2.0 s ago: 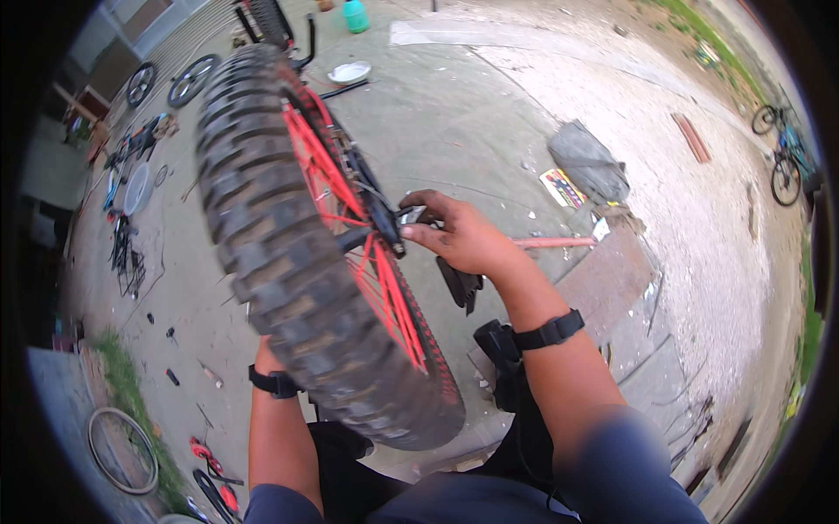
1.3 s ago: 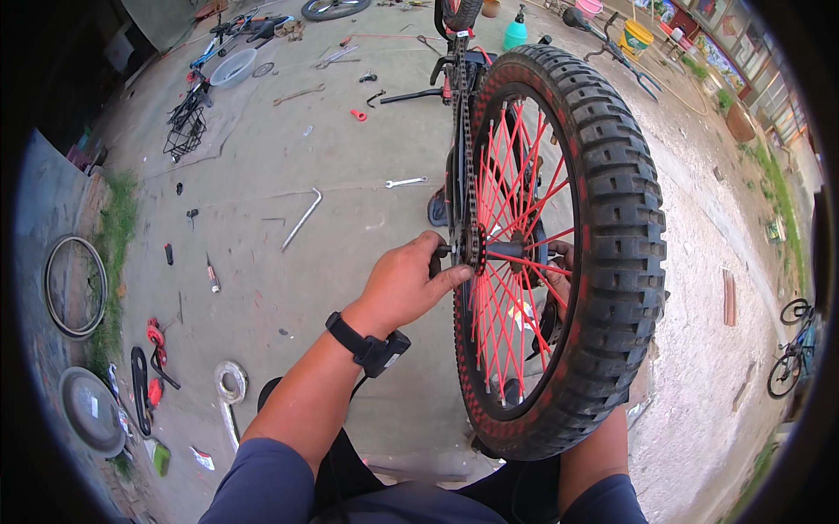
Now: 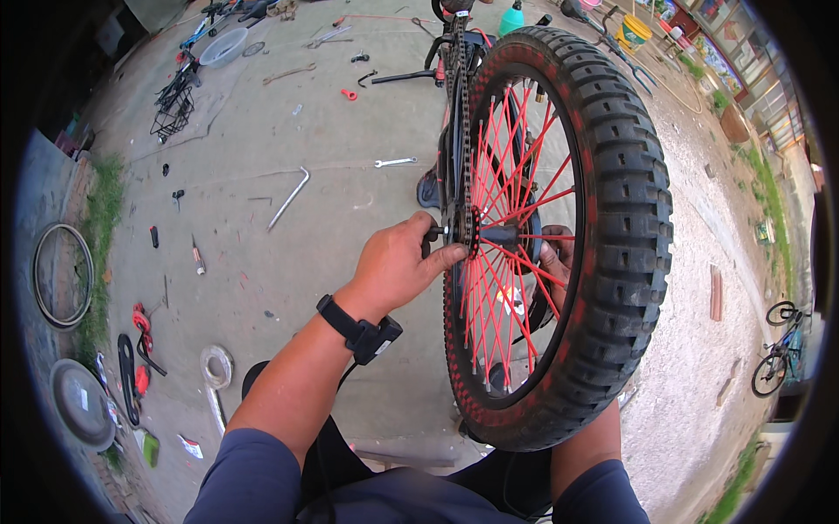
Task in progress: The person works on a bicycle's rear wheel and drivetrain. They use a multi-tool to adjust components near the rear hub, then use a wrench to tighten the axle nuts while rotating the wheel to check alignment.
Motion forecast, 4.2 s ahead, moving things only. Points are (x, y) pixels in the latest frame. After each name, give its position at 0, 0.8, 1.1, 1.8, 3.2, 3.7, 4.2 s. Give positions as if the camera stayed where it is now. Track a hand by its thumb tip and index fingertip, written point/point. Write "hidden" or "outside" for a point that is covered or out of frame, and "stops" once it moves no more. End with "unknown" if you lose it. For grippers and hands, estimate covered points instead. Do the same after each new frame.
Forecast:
bicycle rear wheel with red spokes: (537, 238) (534, 236) (539, 240) (541, 239) (537, 237) (537, 241) (448, 232)
black walkie-talkie: (541, 307) (537, 305) (538, 309) (537, 312) (534, 310) (526, 311) (517, 313)
left hand: (461, 252)/(425, 242) (456, 244)/(423, 239) (461, 248)/(426, 243) (465, 247)/(427, 243) (457, 245)/(420, 240) (451, 244)/(417, 240) (412, 240)/(405, 226)
right hand: (549, 246)/(548, 235) (548, 248)/(547, 238) (545, 248)/(543, 238) (550, 248)/(547, 238) (547, 248)/(545, 235) (537, 248)/(538, 233) (516, 241)/(516, 226)

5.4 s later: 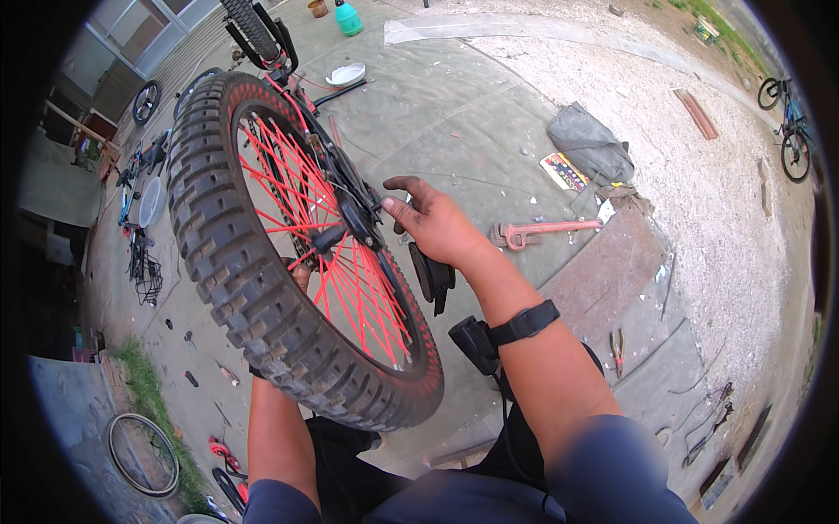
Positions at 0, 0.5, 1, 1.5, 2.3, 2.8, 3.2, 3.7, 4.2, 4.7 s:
bicycle rear wheel with red spokes: (312, 246) (311, 246) (311, 246) (312, 250) (373, 214) (378, 209) (376, 211) (387, 206) (375, 210) (374, 212)
left hand: (294, 266)/(291, 264) (298, 267)/(292, 262) (291, 263)/(298, 268) (300, 280)/(301, 265) (297, 254)/(310, 258) (310, 252)/(314, 249) (310, 252)/(315, 252) (318, 261)/(312, 253) (315, 257)/(315, 262) (309, 248)/(315, 250)
right hand: (384, 202)/(389, 187) (386, 206)/(385, 195) (383, 210)/(380, 195) (384, 212)/(381, 197) (416, 215)/(403, 195) (415, 215)/(407, 188) (417, 220)/(409, 197) (427, 209)/(419, 191) (412, 209)/(403, 192) (400, 210)/(392, 195)

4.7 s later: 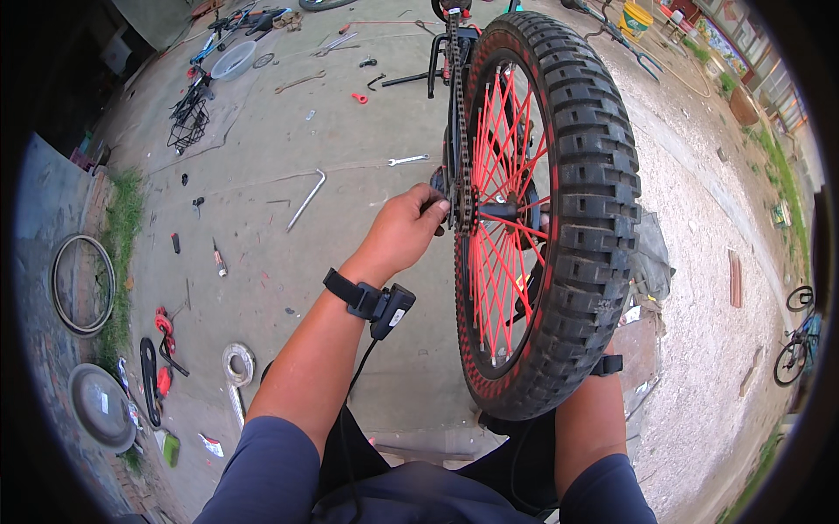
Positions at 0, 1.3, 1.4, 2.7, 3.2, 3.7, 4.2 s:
bicycle rear wheel with red spokes: (532, 215) (535, 216) (534, 216) (512, 225) stops
black walkie-talkie: (527, 296) (529, 296) (528, 296) hidden (575, 380) (462, 425) (429, 425)
left hand: (443, 204)/(441, 208) (444, 210)/(443, 209) (444, 208)/(444, 210) (389, 190)/(385, 189) (323, 260)/(326, 246) (172, 349)/(182, 325) (282, 446)/(282, 438)
right hand: (536, 224)/(532, 207) (533, 232)/(536, 204) (533, 232)/(537, 204) (586, 242)/(579, 225) (618, 318)/(601, 304) (457, 381)/(449, 388) (404, 408)/(414, 410)

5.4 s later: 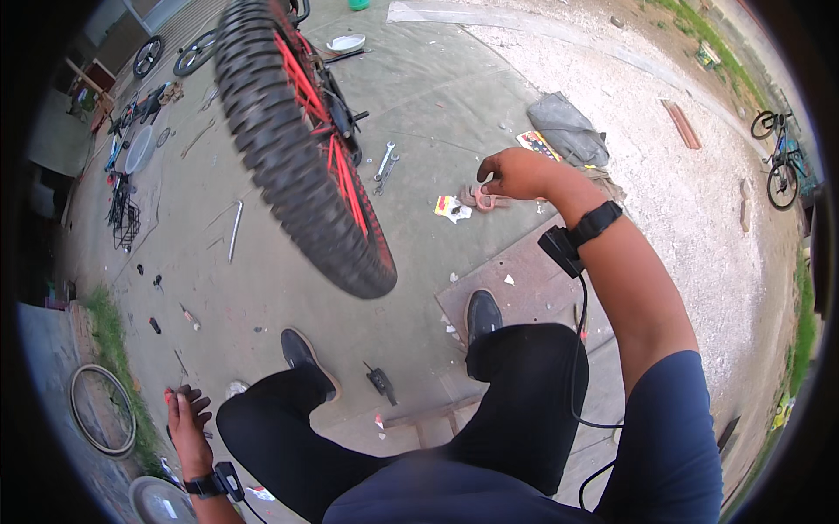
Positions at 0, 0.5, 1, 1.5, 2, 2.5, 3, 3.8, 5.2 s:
dull double open-end wrench: (387, 174) (387, 174) (387, 174) (387, 174) (411, 170) (433, 194) (426, 204) (421, 231) (443, 396)
shiny combination wrench: (384, 161) (384, 161) (384, 161) (384, 161) (404, 165) (434, 190) (425, 198) hidden (424, 320)
left hand: (178, 395)/(187, 387) (166, 391)/(167, 383) (158, 395)/(158, 389) (164, 417)/(161, 414) (191, 424)/(171, 424) (172, 389)/(172, 388) (184, 385)/(182, 385) (193, 385)/(192, 384) (267, 407)/(259, 389)
right hand: (487, 193)/(482, 181) (415, 202)/(408, 183) (401, 208)/(393, 189) (387, 192)/(375, 180) (398, 194)/(392, 191) (421, 216)/(419, 215) (432, 221)/(429, 219) (429, 228)/(425, 227) (413, 350)/(391, 316)

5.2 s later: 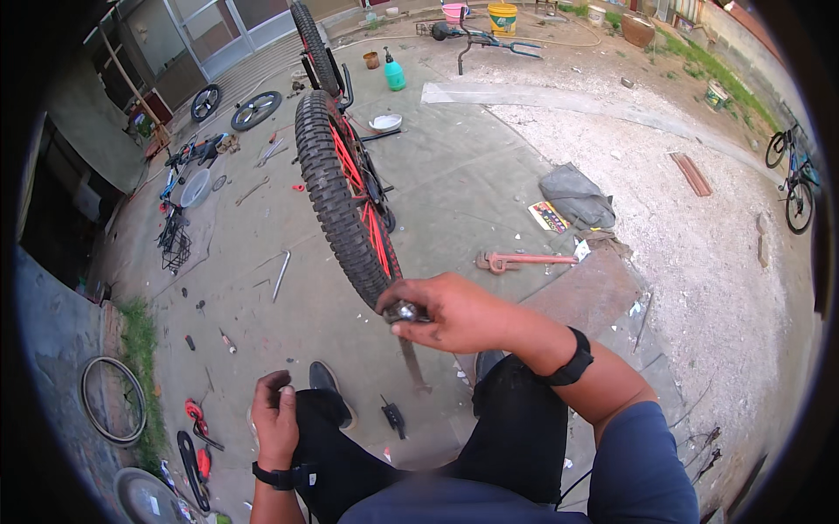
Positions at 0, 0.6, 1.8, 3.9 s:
dull double open-end wrench: (412, 360) (313, 383) (344, 293) (325, 249)
shiny combination wrench: (405, 312) (341, 348) (433, 267) (427, 234)
left hand: (288, 389)/(285, 376) (321, 393)/(338, 388) (346, 280)/(357, 285) (324, 241)/(330, 244)
right hand: (397, 330)/(385, 306) (327, 363)/(317, 338) (400, 239)/(399, 235) (407, 207)/(414, 215)

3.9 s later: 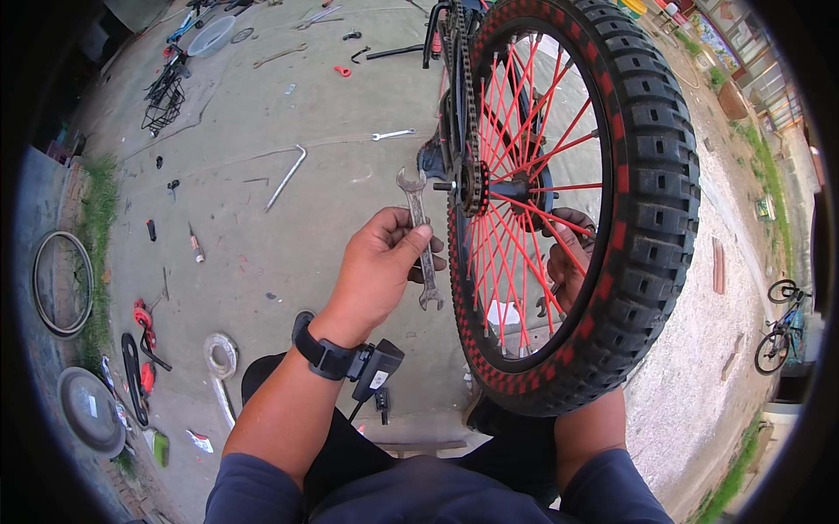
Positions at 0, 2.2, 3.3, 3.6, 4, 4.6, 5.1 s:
dull double open-end wrench: (421, 238) (440, 254) (428, 264) (396, 212) (390, 239) (341, 267) (310, 284)
shiny combination wrench: (561, 272) (567, 272) (565, 280) (578, 287) (596, 296) (660, 328) (639, 359)
left hand: (425, 226)/(427, 228) (445, 223)/(461, 233) (442, 230)/(439, 254) (421, 169)/(423, 201) (423, 167)/(429, 185) (405, 155)/(413, 164) (319, 229)/(333, 230)
right hand: (565, 234)/(559, 240) (565, 235)/(560, 239) (566, 231)/(566, 228) (583, 244)/(575, 223) (605, 242)/(595, 231) (694, 287)/(685, 275) (684, 314)/(666, 297)

